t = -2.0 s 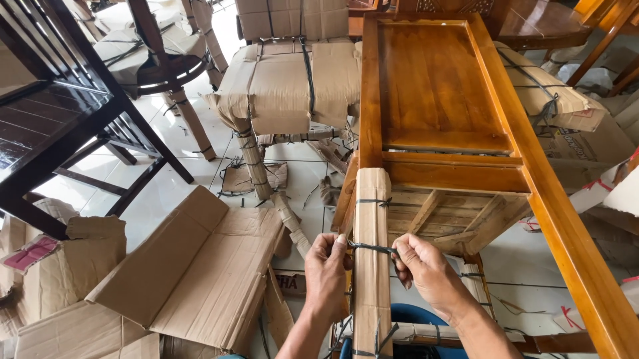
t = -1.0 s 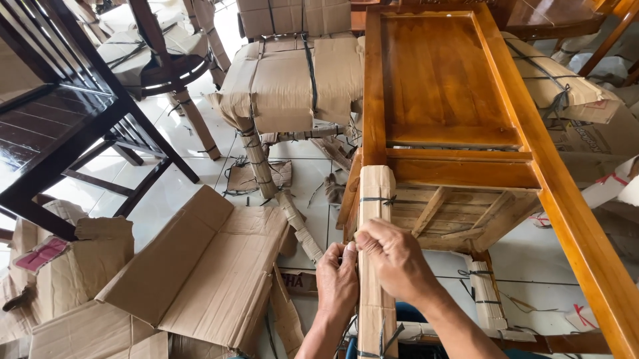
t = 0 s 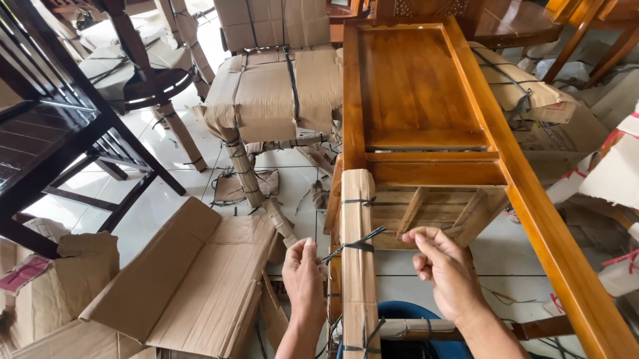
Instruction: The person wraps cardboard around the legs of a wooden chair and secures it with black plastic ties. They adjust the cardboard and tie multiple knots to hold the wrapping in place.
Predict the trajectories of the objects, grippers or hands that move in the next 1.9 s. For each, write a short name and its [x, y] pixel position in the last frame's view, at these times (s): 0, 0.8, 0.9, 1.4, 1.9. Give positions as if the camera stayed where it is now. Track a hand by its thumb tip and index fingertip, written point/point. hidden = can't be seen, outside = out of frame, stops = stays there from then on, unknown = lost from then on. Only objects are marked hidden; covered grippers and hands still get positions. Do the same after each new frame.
left hand: [309, 240]/[313, 242] [355, 237]/[326, 230] [350, 236]/[336, 237] [358, 235]/[350, 235] [342, 230]/[340, 235]
right hand: [418, 238]/[410, 236] [473, 311]/[459, 321] [486, 326]/[473, 336] outside outside

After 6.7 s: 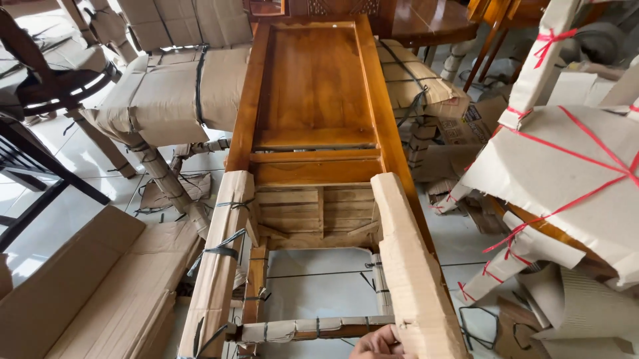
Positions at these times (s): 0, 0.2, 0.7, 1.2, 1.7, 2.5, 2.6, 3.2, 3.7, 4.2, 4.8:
brown cardboard strip: [414, 274] [420, 287] [429, 286] [426, 292] [432, 300] [431, 291] [428, 285] [428, 288] stops
left hand: [396, 350]/[419, 333] outside/[405, 344] [413, 353]/[415, 333] [417, 334]/[389, 286] [442, 305]/[423, 300] [440, 268]/[421, 253] [439, 267]/[419, 252] [418, 279]/[396, 257] [414, 339]/[438, 338] [414, 336]/[472, 337] [421, 338]/[449, 329]
right hand: [451, 351]/[452, 354] [462, 326]/[464, 330] [443, 272]/[443, 246] [443, 273]/[438, 249] [454, 284]/[445, 248] [453, 271]/[435, 255] [452, 270]/[436, 254] [449, 306]/[446, 272] [454, 301]/[437, 272] [447, 314]/[460, 269] [464, 339]/[456, 292]

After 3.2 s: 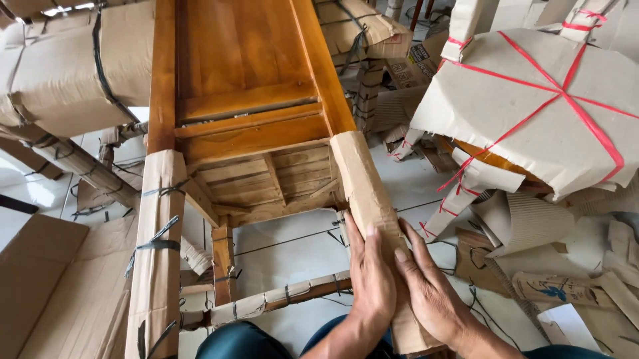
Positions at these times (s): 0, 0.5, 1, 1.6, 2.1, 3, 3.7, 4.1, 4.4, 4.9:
black plastic tie: hidden hidden hidden hidden hidden hidden [415, 290] [400, 290] [401, 293] [410, 294]
left hand: [369, 230]/[349, 212] [373, 288]/[397, 281] [372, 286]/[426, 275] [377, 287]/[405, 271] [307, 274]/[304, 260] [330, 264]/[336, 260] [406, 306]/[405, 275] [370, 296]/[371, 296] [399, 312]/[405, 308] [375, 303]/[382, 302]
right hand: [401, 251]/[398, 218] [405, 245]/[389, 220] [400, 259]/[409, 213] [415, 280]/[406, 237] [373, 351]/[368, 351] [376, 341]/[382, 339] [436, 294]/[435, 291] [436, 287]/[436, 292] [423, 301]/[410, 314] [456, 287]/[454, 306]

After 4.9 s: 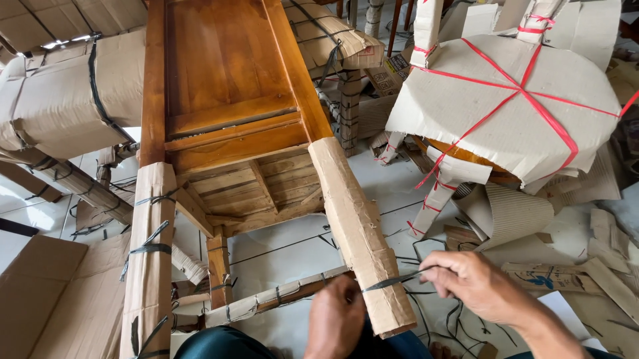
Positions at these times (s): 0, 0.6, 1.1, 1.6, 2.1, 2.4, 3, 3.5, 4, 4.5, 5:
black plastic tie: [387, 282] [408, 268] [398, 268] [399, 268] [401, 279] [388, 271] [382, 274] [374, 266] [382, 287] [388, 257] [393, 272]
left hand: [356, 293]/[362, 292] [408, 279]/[396, 291] [403, 275]/[390, 288] [405, 276]/[393, 292] [405, 286]/[393, 302] [395, 273]/[391, 275] [392, 274]/[394, 275] [382, 268]/[382, 269] [385, 280]/[387, 277] [383, 277]/[390, 273] [394, 276]/[384, 258]
right hand: [429, 272]/[429, 290] [417, 268]/[412, 263] [398, 299]/[415, 308] [391, 293]/[395, 294] [391, 300]/[404, 305] [395, 291]/[390, 241] [389, 290]/[388, 267] [396, 285]/[395, 280] [400, 290]/[397, 291] [401, 259]/[400, 260] [396, 270]/[405, 286]

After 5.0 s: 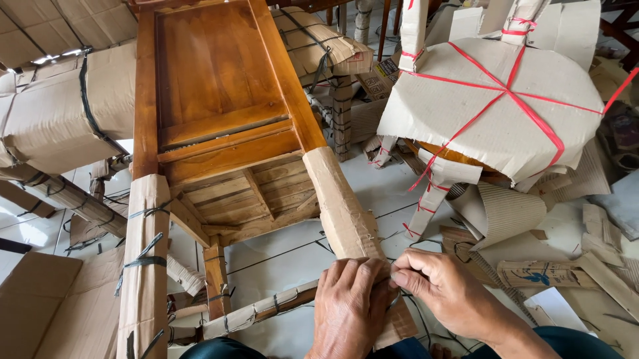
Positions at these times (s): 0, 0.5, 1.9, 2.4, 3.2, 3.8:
black plastic tie: [390, 275] [393, 277] [375, 276] [386, 278] [386, 288] [383, 291]
left hand: [391, 279]/[380, 262] [395, 286]/[399, 262] [371, 253]/[376, 270] [389, 286]/[369, 289] [356, 290]/[354, 306] [355, 277]/[358, 302]
right hand: [393, 273]/[403, 289] [394, 267]/[392, 284] [388, 279]/[380, 273] [390, 276]/[398, 290] [419, 267]/[422, 282] [408, 244]/[414, 263]

